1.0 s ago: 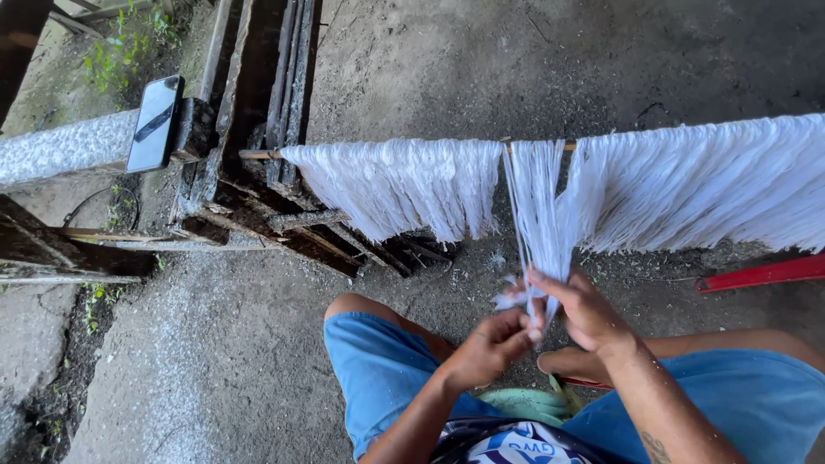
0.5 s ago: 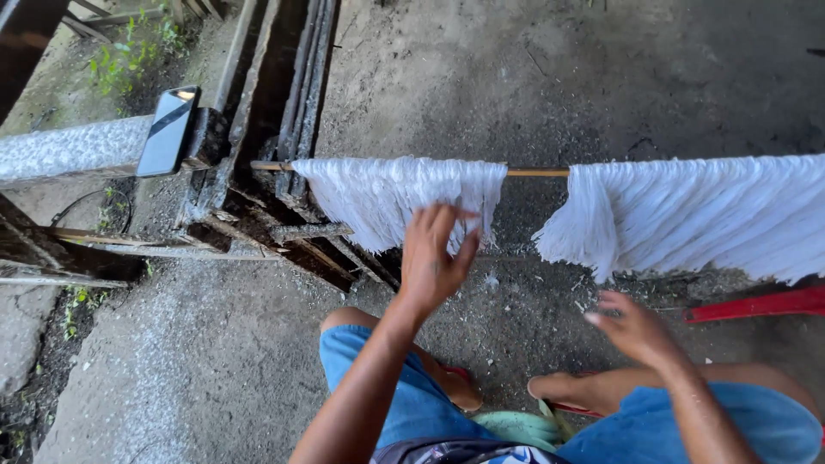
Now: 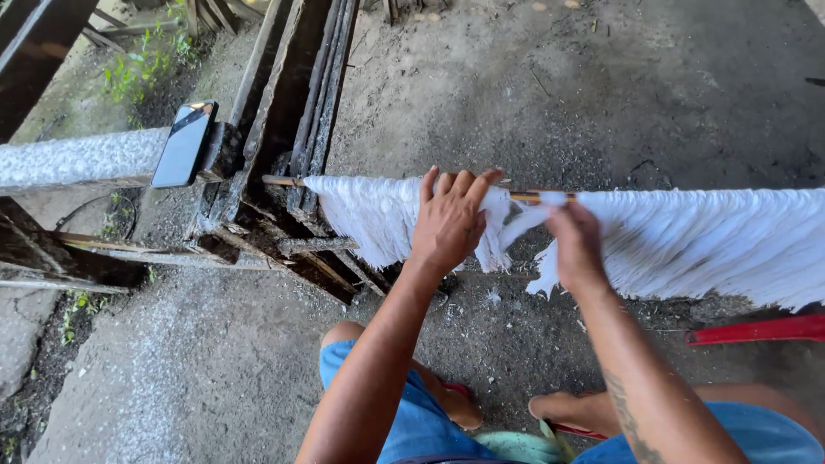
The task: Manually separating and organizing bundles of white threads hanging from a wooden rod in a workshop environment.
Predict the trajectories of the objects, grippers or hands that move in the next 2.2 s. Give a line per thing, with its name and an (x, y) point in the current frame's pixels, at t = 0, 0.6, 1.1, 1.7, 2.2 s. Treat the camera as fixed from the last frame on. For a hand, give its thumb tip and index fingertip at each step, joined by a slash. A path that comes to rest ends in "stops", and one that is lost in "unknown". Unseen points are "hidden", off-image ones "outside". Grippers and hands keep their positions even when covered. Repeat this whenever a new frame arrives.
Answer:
white thread bundle: (494, 227) (500, 245) (488, 231) stops
white thread bundle: (545, 222) (550, 245) (555, 267) (550, 270) (534, 264)
left hand: (481, 216)/(495, 173) (508, 216)/(494, 192) (522, 288)/(533, 269) (551, 316)/(549, 310) (512, 307)/(516, 304)
right hand: (547, 205)/(542, 199) (532, 276)/(519, 282) (545, 341)/(529, 349) (546, 304)/(539, 302) (582, 297)/(568, 296)

